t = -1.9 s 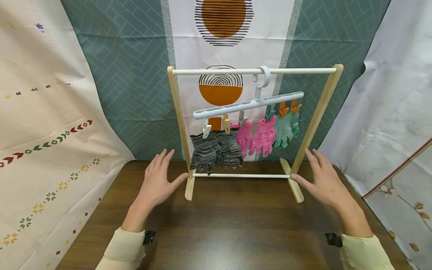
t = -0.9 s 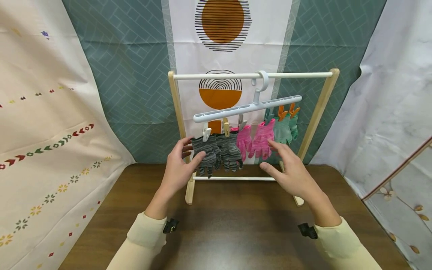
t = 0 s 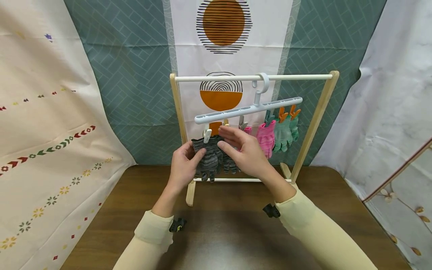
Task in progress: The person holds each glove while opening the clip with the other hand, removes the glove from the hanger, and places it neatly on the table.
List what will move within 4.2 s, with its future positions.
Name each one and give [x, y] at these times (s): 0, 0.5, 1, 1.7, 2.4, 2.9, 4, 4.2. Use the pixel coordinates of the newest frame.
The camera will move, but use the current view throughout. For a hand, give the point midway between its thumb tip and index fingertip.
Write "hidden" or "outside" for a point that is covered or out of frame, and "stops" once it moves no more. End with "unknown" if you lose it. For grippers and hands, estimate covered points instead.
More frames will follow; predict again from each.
grey striped glove: [208, 158] [208, 164] [209, 166] [208, 167] [198, 172] [188, 172] [170, 174] [164, 175]
left hand: [203, 147] [205, 149] [205, 150] [204, 154] [193, 160] [182, 162] [164, 162] [159, 162]
right hand: [218, 136] [207, 130] [207, 131] [207, 129] [207, 129] [207, 130] [208, 131] [209, 133]

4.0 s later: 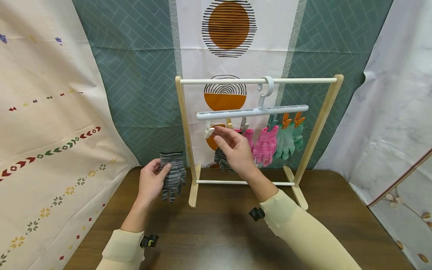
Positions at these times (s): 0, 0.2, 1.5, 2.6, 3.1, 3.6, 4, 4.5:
grey striped glove: [173, 175] [169, 175] [154, 179] [150, 190] [149, 193] [146, 195] stops
left hand: [168, 163] [163, 163] [148, 166] [142, 179] [140, 180] [146, 169] [156, 161] [169, 156]
right hand: [212, 133] [213, 135] [228, 154] [239, 158] [241, 156] [244, 149] [244, 146] [243, 143]

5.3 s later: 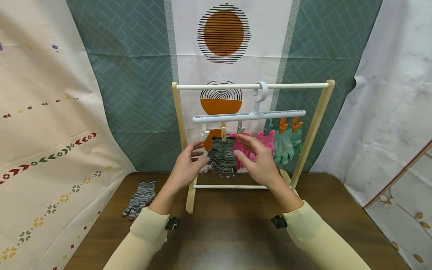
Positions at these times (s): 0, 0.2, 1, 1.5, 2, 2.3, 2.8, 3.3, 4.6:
grey striped glove: [223, 157] [223, 157] [221, 164] [222, 171] [222, 172] [224, 172] [223, 173] [220, 176] [189, 183]
left hand: [204, 150] [211, 146] [217, 150] [220, 155] [221, 157] [216, 158] [217, 162] [214, 166] [179, 172]
right hand: [234, 144] [233, 144] [227, 139] [222, 132] stops

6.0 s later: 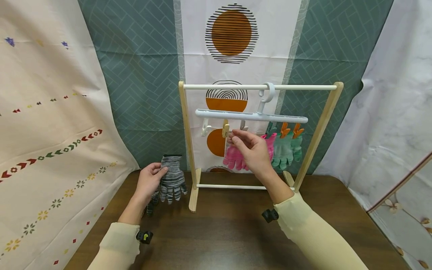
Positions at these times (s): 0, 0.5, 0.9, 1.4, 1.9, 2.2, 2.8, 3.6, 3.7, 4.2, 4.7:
grey striped glove: [172, 178] [179, 176] [183, 176] [188, 179] [188, 183] [187, 184] [187, 189] [179, 196] stops
left hand: [164, 167] [164, 166] [165, 168] [169, 170] [171, 173] [171, 176] [171, 179] [168, 177] [168, 176] [167, 176] [174, 176]
right hand: [231, 135] [233, 140] [237, 144] [244, 150] [251, 155] [253, 159] [258, 163] [262, 161] [263, 159] [265, 148] [259, 136]

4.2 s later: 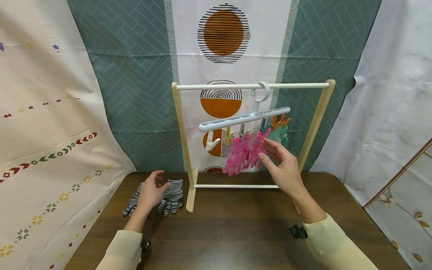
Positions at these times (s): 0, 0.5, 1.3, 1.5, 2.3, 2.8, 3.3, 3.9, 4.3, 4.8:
pink glove: [237, 155] [237, 155] [237, 155] [237, 155] [237, 155] [232, 158] [232, 162] [233, 164] [231, 167] [231, 168]
left hand: [164, 178] [170, 177] [192, 176] [197, 174] [220, 154] [229, 147] [229, 148] [228, 150] [226, 151] [226, 154]
right hand: [260, 147] [253, 136] [241, 128] [240, 128] stops

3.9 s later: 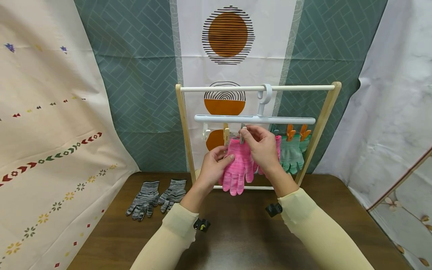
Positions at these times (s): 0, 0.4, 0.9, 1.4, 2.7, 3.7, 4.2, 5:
pink glove: [237, 166] [235, 168] [235, 170] [233, 171] [212, 182] [178, 196] [162, 204] [134, 225]
left hand: [231, 151] [230, 153] [229, 155] [227, 158] [207, 168] [174, 181] [158, 189] [133, 208]

